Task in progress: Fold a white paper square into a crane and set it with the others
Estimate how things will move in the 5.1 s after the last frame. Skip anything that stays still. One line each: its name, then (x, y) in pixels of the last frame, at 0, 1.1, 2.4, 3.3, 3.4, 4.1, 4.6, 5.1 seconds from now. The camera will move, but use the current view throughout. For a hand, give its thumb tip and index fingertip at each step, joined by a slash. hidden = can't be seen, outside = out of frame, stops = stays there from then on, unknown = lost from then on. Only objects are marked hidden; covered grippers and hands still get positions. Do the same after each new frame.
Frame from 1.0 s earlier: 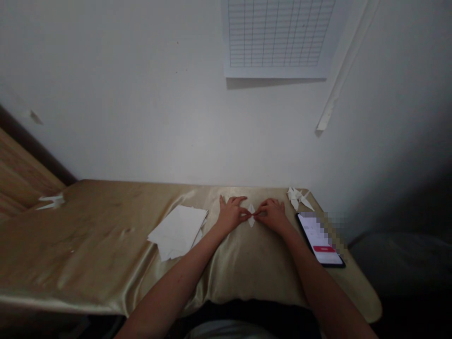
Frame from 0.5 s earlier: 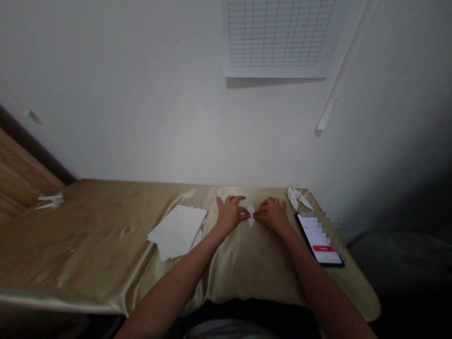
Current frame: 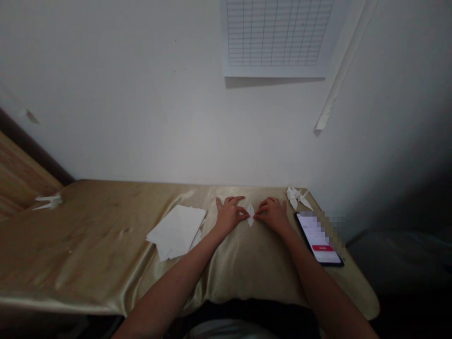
white paper crane: (251, 215) (250, 213) (250, 205) (251, 212) stops
left hand: (249, 217)/(249, 216) (247, 216)/(247, 207) unknown
right hand: (255, 215)/(256, 216) (254, 211)/(254, 209) (252, 204)/(250, 203) (251, 207)/(251, 207) stops

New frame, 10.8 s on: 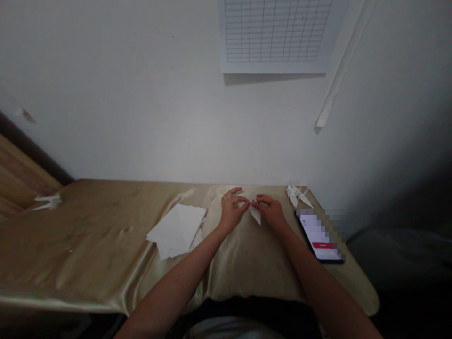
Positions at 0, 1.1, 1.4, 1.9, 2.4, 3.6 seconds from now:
white paper crane: (254, 212) (256, 212) (256, 212) (255, 212) (256, 212) (255, 198)
left hand: (248, 203)/(248, 203) (250, 203)/(249, 202) (251, 203)/(249, 202) (250, 203)/(247, 203) (248, 203)/(248, 203) (241, 198)/(242, 195)

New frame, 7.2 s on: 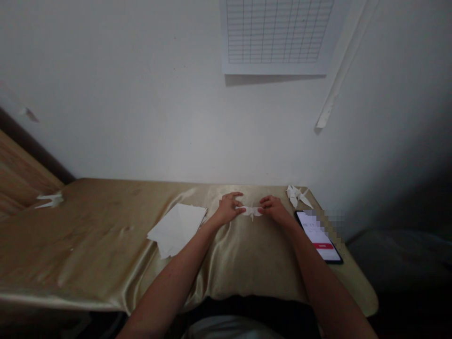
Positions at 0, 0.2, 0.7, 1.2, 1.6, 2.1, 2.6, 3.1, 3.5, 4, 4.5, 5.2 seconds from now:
white paper crane: (251, 211) (251, 214) (252, 214) (251, 211) (249, 211) (249, 206) (262, 195) (269, 192) (280, 192) (283, 192) stops
left hand: (244, 210)/(243, 210) (245, 212)/(243, 212) (245, 212)/(243, 212) (244, 209)/(243, 210) (241, 209)/(240, 209) (241, 207)/(237, 205) (240, 210)/(239, 201) unknown
right hand: (258, 210)/(258, 211) (258, 212)/(259, 213) (258, 211)/(260, 212) (259, 211)/(260, 211) (258, 210)/(259, 212) (261, 206)/(258, 203) (273, 202)/(269, 197) (277, 198)/(275, 199) (284, 200)/(283, 201) (291, 201)/(288, 201) (270, 202)/(269, 195) (253, 213)/(253, 201)

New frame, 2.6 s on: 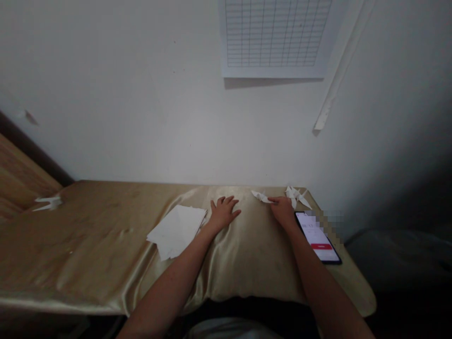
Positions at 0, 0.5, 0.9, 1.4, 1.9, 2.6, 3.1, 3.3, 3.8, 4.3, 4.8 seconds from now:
white paper crane: (261, 197) (268, 194) (278, 194) (281, 193) stops
white paper square: (177, 230) (177, 230) (177, 230) (177, 230) (177, 230) (177, 230) (177, 230) (177, 230) (175, 227) (179, 225) (216, 214)
right hand: (272, 203)/(268, 198) (276, 199)/(274, 200) (283, 201)/(282, 202) (289, 202)/(287, 202) (269, 203)/(268, 196) (252, 214)/(252, 202) (253, 214)/(252, 202) unknown

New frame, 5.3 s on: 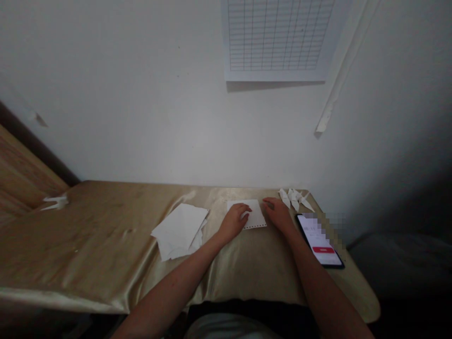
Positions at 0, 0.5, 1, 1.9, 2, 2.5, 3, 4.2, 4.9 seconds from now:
left hand: (247, 215)/(251, 211) (244, 215)/(246, 205) (236, 213)/(235, 202) (244, 215)/(247, 206) (245, 216)/(248, 205) (244, 214)/(239, 201) (243, 222)/(248, 214) (240, 215)/(240, 219) (237, 214)/(243, 204)
right hand: (266, 204)/(262, 200) (255, 212)/(250, 203) (260, 213)/(261, 202) (252, 216)/(248, 205) (251, 216)/(249, 205) unknown

